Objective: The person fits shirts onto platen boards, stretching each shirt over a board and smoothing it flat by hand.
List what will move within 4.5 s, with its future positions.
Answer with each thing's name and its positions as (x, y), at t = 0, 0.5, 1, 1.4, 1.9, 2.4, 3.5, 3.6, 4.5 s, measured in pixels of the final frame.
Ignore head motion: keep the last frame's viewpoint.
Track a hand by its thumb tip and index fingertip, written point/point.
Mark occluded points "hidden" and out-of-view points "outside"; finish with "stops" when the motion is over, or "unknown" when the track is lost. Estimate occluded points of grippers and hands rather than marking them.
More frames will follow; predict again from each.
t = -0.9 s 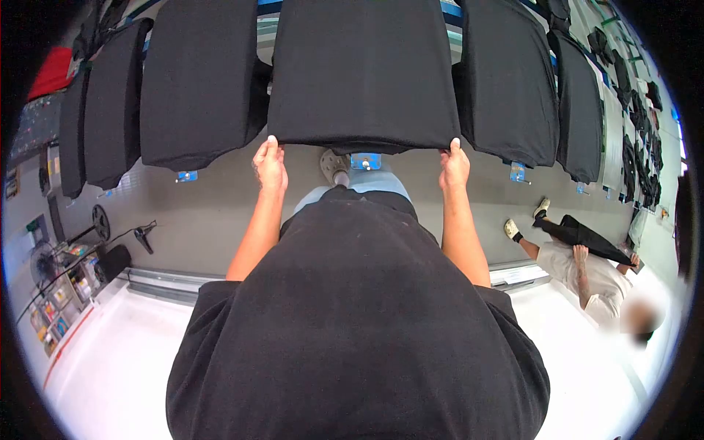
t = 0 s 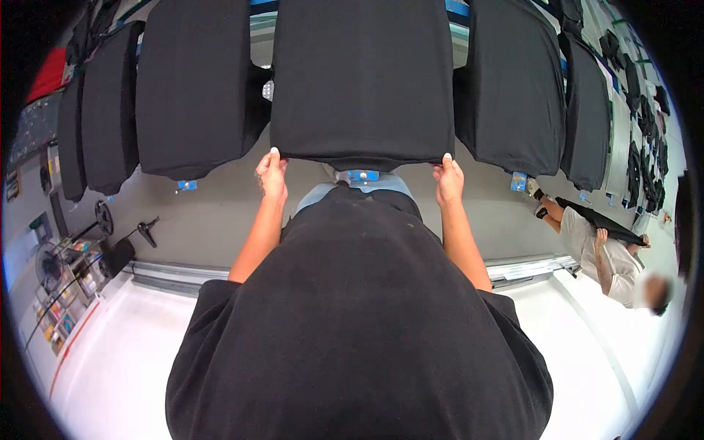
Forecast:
black T-shirt: (363, 68) (362, 67) (363, 53) (364, 45) (364, 42) (363, 30) (363, 16) (361, 19) (363, 58)
left hand: (274, 149)/(280, 150) (276, 149)/(291, 149) (263, 136)/(268, 141) (281, 90)/(275, 90) (280, 89)/(285, 88) (334, 97)/(324, 71) outside outside (348, 155)/(355, 130)
right hand: (446, 154)/(439, 158) (445, 156)/(439, 161) (449, 136)/(447, 142) (440, 84)/(438, 84) (441, 83)/(438, 83) (424, 108)/(437, 96) outside outside (389, 172)/(375, 155)

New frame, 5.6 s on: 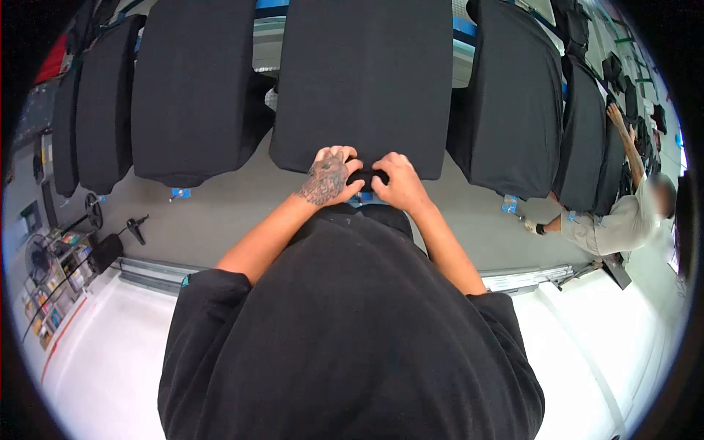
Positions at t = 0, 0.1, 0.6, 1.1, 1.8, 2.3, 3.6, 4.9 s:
black T-shirt: (365, 75) (364, 72) (369, 58) (368, 45) (371, 45) (378, 34) (368, 68) (567, 259)
left hand: (361, 184)/(360, 165) (358, 173)/(359, 144) (291, 64)/(263, 48) (334, 96)/(325, 66) (345, 82)/(339, 50) (368, 23)/outside (367, 169)/(374, 142) (496, 326)/(496, 322)
right hand: (377, 179)/(376, 168) (390, 168)/(396, 150) (396, 137)/(415, 112) (395, 138)/(414, 114) (397, 130)/(416, 107) (405, 30)/(433, 14) (430, 152)/(434, 159) (501, 328)/(508, 325)

